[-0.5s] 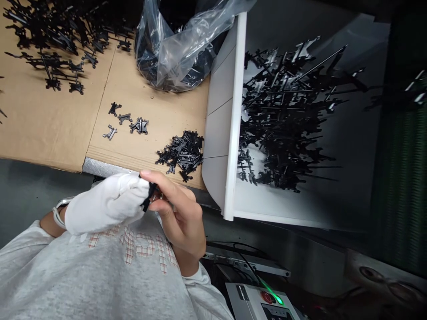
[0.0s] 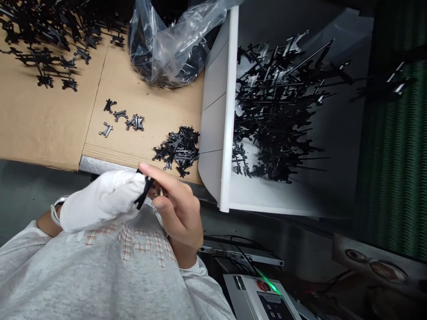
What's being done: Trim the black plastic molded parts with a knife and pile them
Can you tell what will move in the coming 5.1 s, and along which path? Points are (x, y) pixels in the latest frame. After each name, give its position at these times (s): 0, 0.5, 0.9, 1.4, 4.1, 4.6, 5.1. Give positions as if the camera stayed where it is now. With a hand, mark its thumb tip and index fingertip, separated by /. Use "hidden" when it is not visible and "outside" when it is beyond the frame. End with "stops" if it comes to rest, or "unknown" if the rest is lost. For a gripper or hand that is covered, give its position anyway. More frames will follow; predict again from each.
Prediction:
small metal trimming knife: (159, 190) (192, 188) (193, 161) (190, 163) (143, 189) stops
black plastic molded part: (144, 190) (148, 182) hidden hidden hidden hidden hidden
black plastic molded part: (106, 130) (106, 130) (106, 130) (113, 130) hidden hidden (123, 183)
right hand: (147, 206)/(130, 167) (163, 170)/(156, 162) (180, 144)/(177, 145) (182, 143)/(180, 140) (133, 204)/(117, 157) (132, 199)/(116, 167) (136, 200)/(133, 165)

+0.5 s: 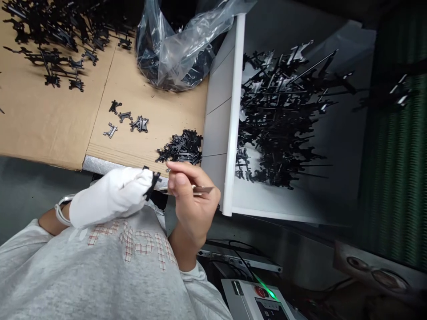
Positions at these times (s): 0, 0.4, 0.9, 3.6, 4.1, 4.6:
small metal trimming knife: (197, 190) (197, 164) (193, 166) (151, 191) stops
black plastic molded part: (110, 131) (110, 131) (118, 131) hidden hidden (138, 185)
left hand: (149, 174)/(143, 188) (123, 137)/(119, 136) (116, 135)/(121, 135) unknown
right hand: (169, 172)/(162, 163) (184, 146)/(181, 148) (187, 146)/(184, 142) (140, 205)/(127, 158) (139, 200)/(124, 167) (142, 201)/(141, 166)

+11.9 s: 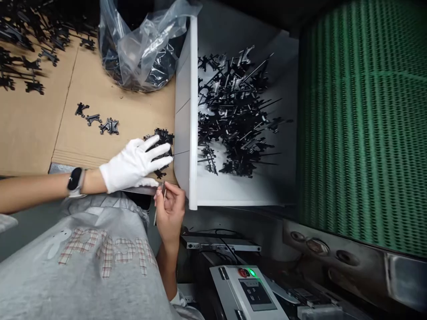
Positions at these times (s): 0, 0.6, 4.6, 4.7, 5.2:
small metal trimming knife: (160, 201) (157, 204) (122, 177) (116, 177) (132, 180)
pile of small black plastic parts: (161, 149) (165, 132) (150, 131) stops
left hand: (156, 179)/(169, 158) (171, 146)/(172, 123) (116, 160)/(107, 176) (111, 159)/(103, 176) (116, 164)/(98, 178)
right hand: (158, 193)/(162, 185) (157, 195)/(159, 186) (100, 196)/(118, 171) (99, 190)/(118, 173) (125, 169)/(141, 161)

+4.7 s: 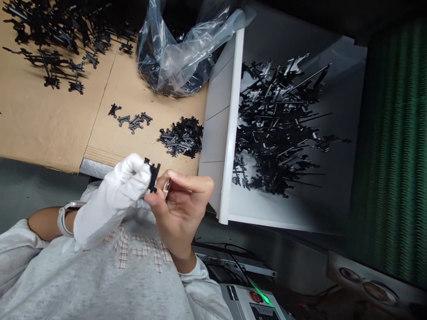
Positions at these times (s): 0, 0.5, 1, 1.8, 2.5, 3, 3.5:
small metal trimming knife: (167, 187) (174, 189) (175, 187) (187, 179) (175, 183) (180, 198) (183, 204)
black plastic molded part: (152, 176) (154, 179) (174, 161) hidden hidden hidden hidden
black plastic molded part: (136, 122) (136, 122) (136, 122) (139, 119) (178, 168) hidden hidden
left hand: (154, 165)/(138, 179) (162, 172)/(136, 182) (163, 155)/(160, 164) (142, 122)/(135, 120) (154, 176)/(157, 169) (159, 197)/(155, 189) (147, 205)/(148, 189)
right hand: (149, 197)/(168, 182) (166, 176)/(184, 171) (173, 164)/(185, 163) (184, 163)/(192, 161) (172, 169)/(184, 157) (152, 204)/(172, 179) (153, 212)/(173, 187)

